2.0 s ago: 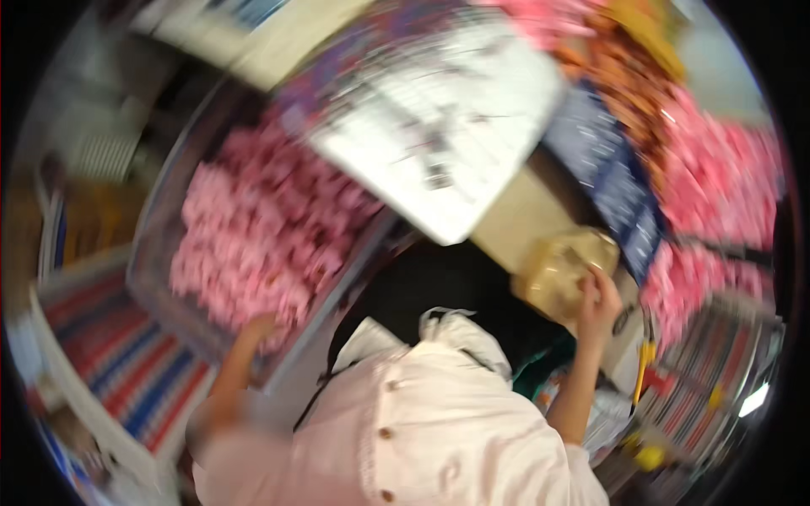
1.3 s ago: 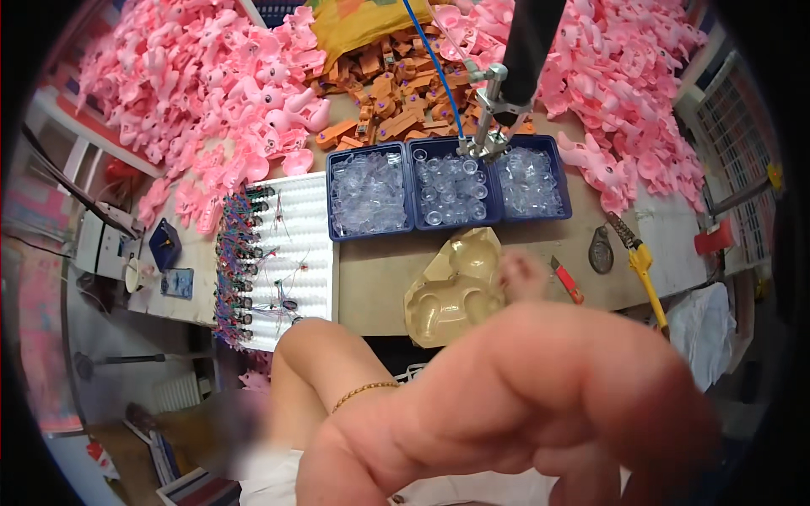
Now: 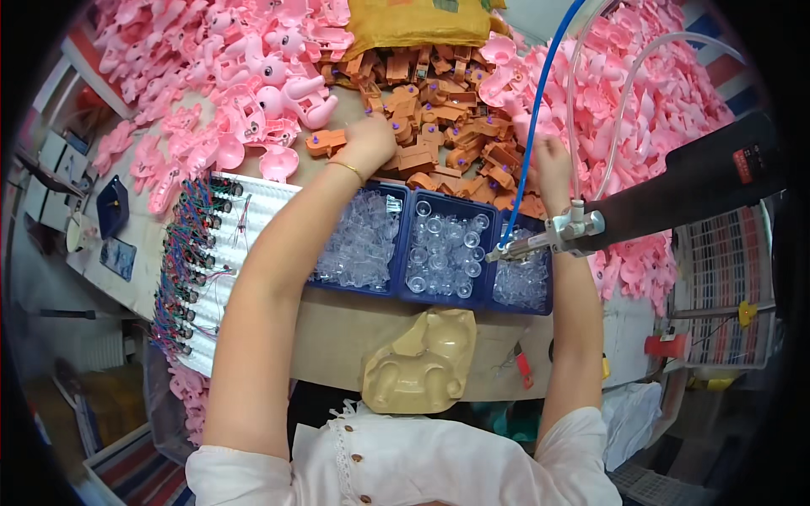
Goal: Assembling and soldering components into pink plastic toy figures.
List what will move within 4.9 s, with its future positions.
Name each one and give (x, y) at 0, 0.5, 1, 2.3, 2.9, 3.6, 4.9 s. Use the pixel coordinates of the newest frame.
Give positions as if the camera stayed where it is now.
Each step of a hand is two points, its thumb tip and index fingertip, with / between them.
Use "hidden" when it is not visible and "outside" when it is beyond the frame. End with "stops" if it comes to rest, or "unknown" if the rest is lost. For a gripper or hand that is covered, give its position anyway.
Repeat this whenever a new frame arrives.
orange plastic gearbox with purple knob: (371, 106) (321, 197) (377, 349) (415, 404) (379, 364) (422, 371) (418, 369)
pink toy animal half shell: hidden (499, 372) (421, 361) (451, 346) stops
small metal battery contact: hidden hidden hidden hidden (494, 349) (442, 367) (441, 367)
left hand: (393, 138)/(378, 137) (303, 184)/(335, 181) (372, 371)/(371, 334) (407, 418)/(421, 394) (368, 368)/(376, 349) (404, 368)/(429, 367) (416, 376)/(434, 370)
right hand: (536, 137)/(535, 140) (525, 397)/(529, 388) (425, 397)/(428, 364) (438, 414)/(443, 390) (500, 348)/(502, 342) (450, 372)/(452, 367) (451, 376)/(451, 369)

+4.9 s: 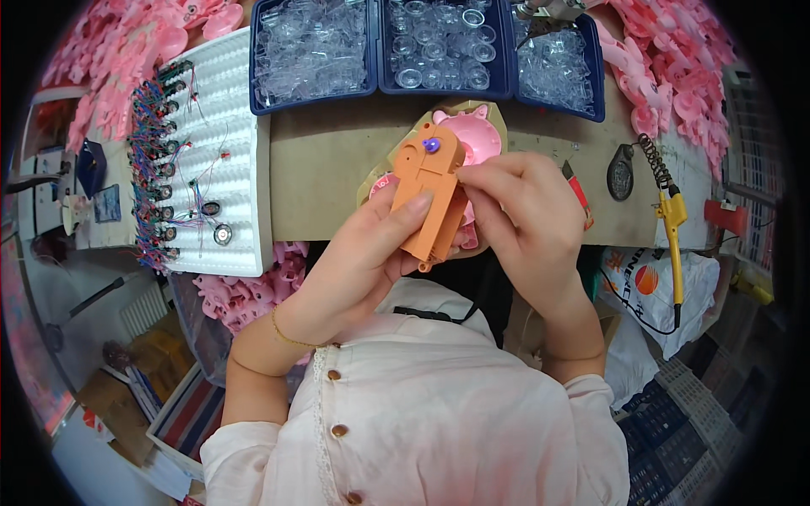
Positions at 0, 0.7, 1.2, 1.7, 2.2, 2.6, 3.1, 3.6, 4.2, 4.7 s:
orange plastic gearbox with purple knob: (428, 190) (436, 195) (438, 190) (450, 182) (451, 185) (470, 190) (445, 197) stops
colored wire harness with small speaker: hidden hidden hidden hidden hidden hidden hidden (175, 254) (190, 219) hidden
small metal battery contact: (457, 173) (459, 167) (468, 174) (480, 182) hidden hidden hidden hidden hidden hidden
left hand: (418, 190)/(451, 188) (406, 182)/(452, 184) (413, 179)/(457, 187) (435, 197)/(464, 178) (454, 220)/(452, 167) (458, 242)/(439, 163) (430, 231)/(429, 175) (393, 238)/(379, 189) (193, 204)/(186, 195) (178, 146)/(181, 135)
right hand: (477, 190)/(472, 171) (479, 176)/(471, 160) (476, 174)/(467, 155) (491, 212)/(486, 166) (492, 213)/(501, 181) (508, 230)/(530, 186) (464, 220)/(485, 152) (483, 217)/(516, 160) (504, 241)/(493, 237) (349, 261)/(355, 254)

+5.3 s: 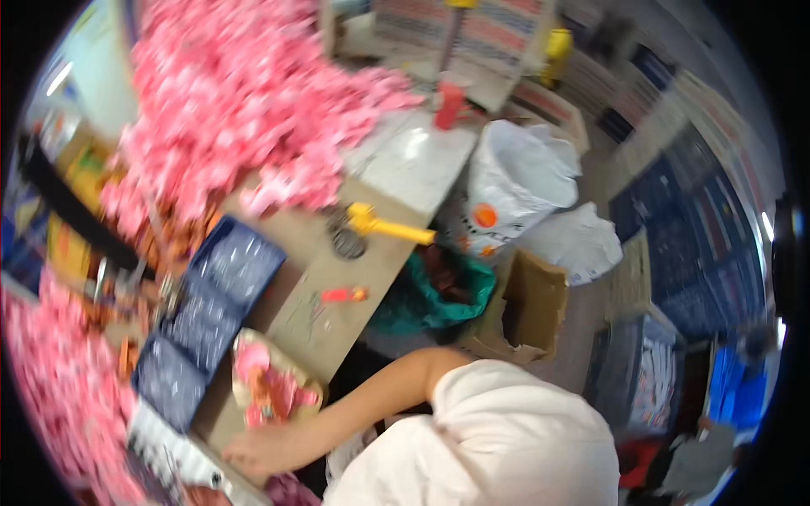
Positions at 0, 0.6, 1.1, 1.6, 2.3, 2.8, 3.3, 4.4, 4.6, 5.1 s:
colored wire harness with small speaker: hidden (218, 436) (227, 431) (239, 452) (234, 440) (252, 470) (247, 409) (247, 414) (241, 418) (250, 416)
yellow soldering iron: (367, 221) (367, 221) (367, 221) (367, 221) (367, 221) (367, 221) (367, 221) (381, 242) (368, 256) (381, 372)
left hand: (182, 486)/(183, 470) (231, 438)/(205, 430) (242, 431)/(229, 427) (235, 456)/(239, 453) (228, 442)/(235, 439) (249, 481)/(255, 483) (254, 416)/(248, 412) (288, 411)/(280, 406) (288, 409)/(281, 406) (281, 411)/(280, 411)
right hand: (246, 470)/(231, 460) (261, 423)/(244, 411) (236, 433)/(224, 425) (243, 396)/(258, 403) (238, 406)/(239, 409) (230, 442)/(236, 441) (364, 316)/(358, 309) (391, 258)/(395, 226) (377, 273)/(381, 237) (416, 398)/(399, 346)

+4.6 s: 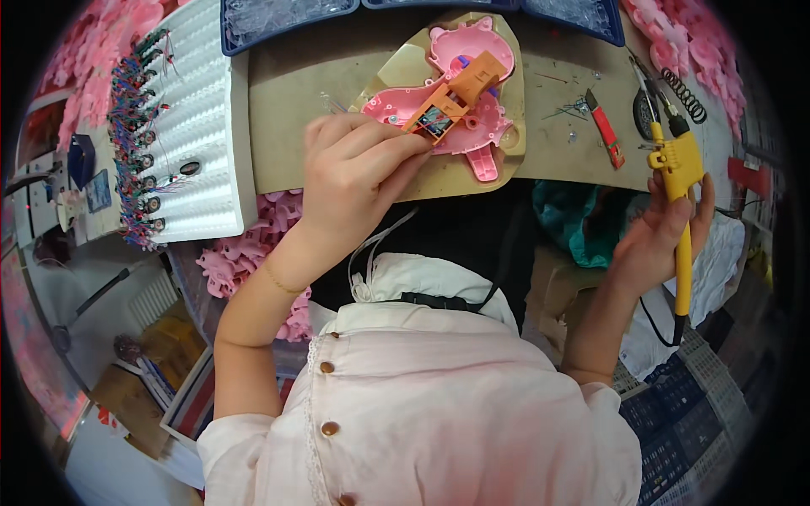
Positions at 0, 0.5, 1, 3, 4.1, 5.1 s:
colored wire harness with small speaker: (337, 109) (355, 118) (384, 142) (387, 155) (383, 131) (352, 133)
yellow soldering iron: (678, 164) (586, 266) (502, 247) (525, 216) (622, 207) (574, 104)
left hand: (416, 158)/(415, 148) (404, 152)/(400, 148) (403, 147)/(398, 146) (410, 142)/(405, 138) (370, 136)/(344, 62) (454, 223)/(465, 206)
right hand: (689, 200)/(702, 177) (585, 337)/(636, 277) (523, 298)/(527, 241) (526, 291)/(565, 234) (604, 280)/(665, 231) (498, 176)/(537, 142)

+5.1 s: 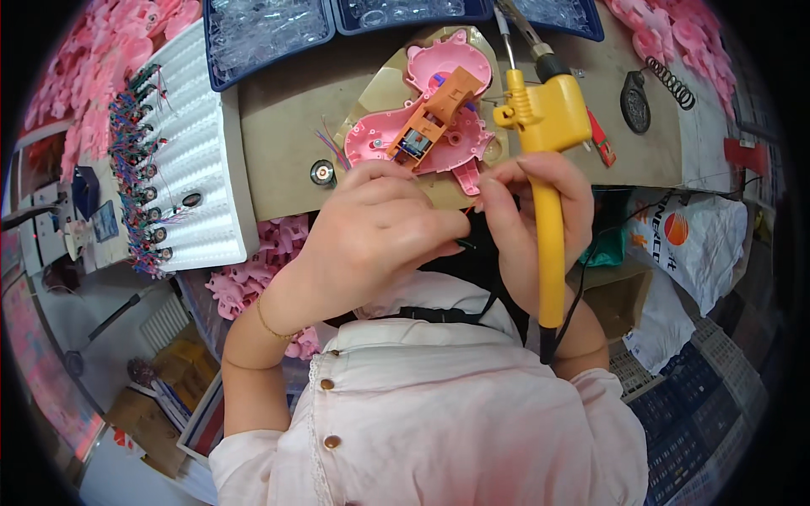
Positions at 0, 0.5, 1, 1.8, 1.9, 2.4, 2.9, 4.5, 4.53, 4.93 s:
orange plastic gearbox with purple knob: (434, 119) (434, 119) (434, 119) (434, 119) (434, 119) (434, 119) (414, 136) (406, 111) stops
colored wire harness with small speaker: (339, 164) (384, 169) (371, 139) (387, 134) (386, 133) (374, 154) (358, 178) (318, 161) stops
yellow soldering iron: (547, 116) (607, 215) (533, 247) (522, 253) (527, 247) (611, 212) (649, 191) (527, 211) (528, 210) (516, 234)
left hand: (445, 241)/(452, 225) (390, 172)/(390, 161) (400, 173)/(395, 165) (403, 173)/(398, 165) (403, 175)/(398, 166) (361, 163)/(335, 117) (407, 117)/(400, 104) (422, 162)/(418, 153) stops
right hand: (482, 193)/(515, 158) (614, 293)/(657, 220) (526, 325)/(580, 258) (512, 321)/(541, 279) (525, 315)/(573, 273) (611, 258)/(643, 218) (660, 227)/(669, 197) (519, 303)/(557, 263) (521, 300)/(556, 261) (527, 296)/(507, 241)

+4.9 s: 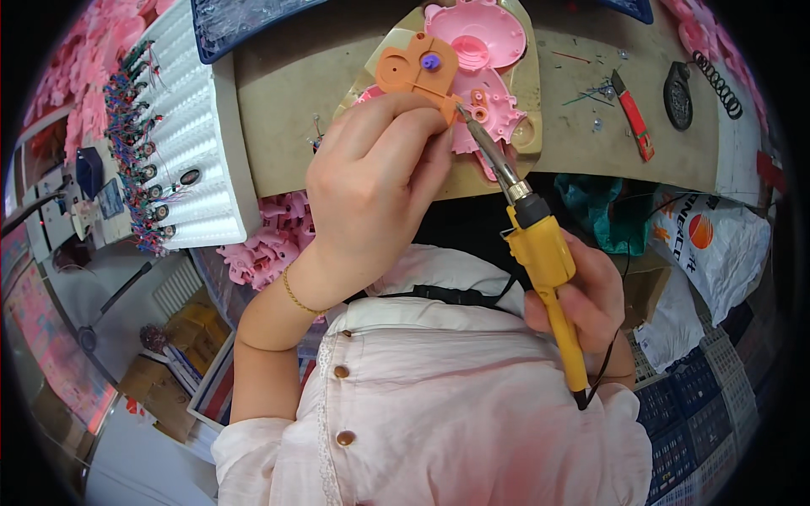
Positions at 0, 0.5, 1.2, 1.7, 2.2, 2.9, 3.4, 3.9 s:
orange plastic gearbox with purple knob: (419, 80) (419, 80) (419, 80) (419, 80) (419, 80) (423, 104) (495, 138) (425, 166)
colored wire harness with small speaker: (318, 137) (314, 138) (333, 156) (346, 169) (346, 169) (364, 154) (386, 57) (372, 122)
yellow soldering iron: (540, 250) (550, 250) (768, 223) (744, 151) stops
left hand: (438, 140)/(433, 131) (435, 140)/(429, 131) (391, 148)/(389, 133) (484, 276)/(483, 275) (616, 303)/(600, 305) (356, 155)/(346, 134) (369, 109)/(375, 95) (361, 146)/(356, 115)
right hand: (543, 301)/(528, 236) (525, 300)/(562, 264) (763, 243)/(776, 224) (694, 278)/(693, 257) outside (434, 57)/(427, 34) (552, 136)/(561, 118) (398, 136)/(377, 112)

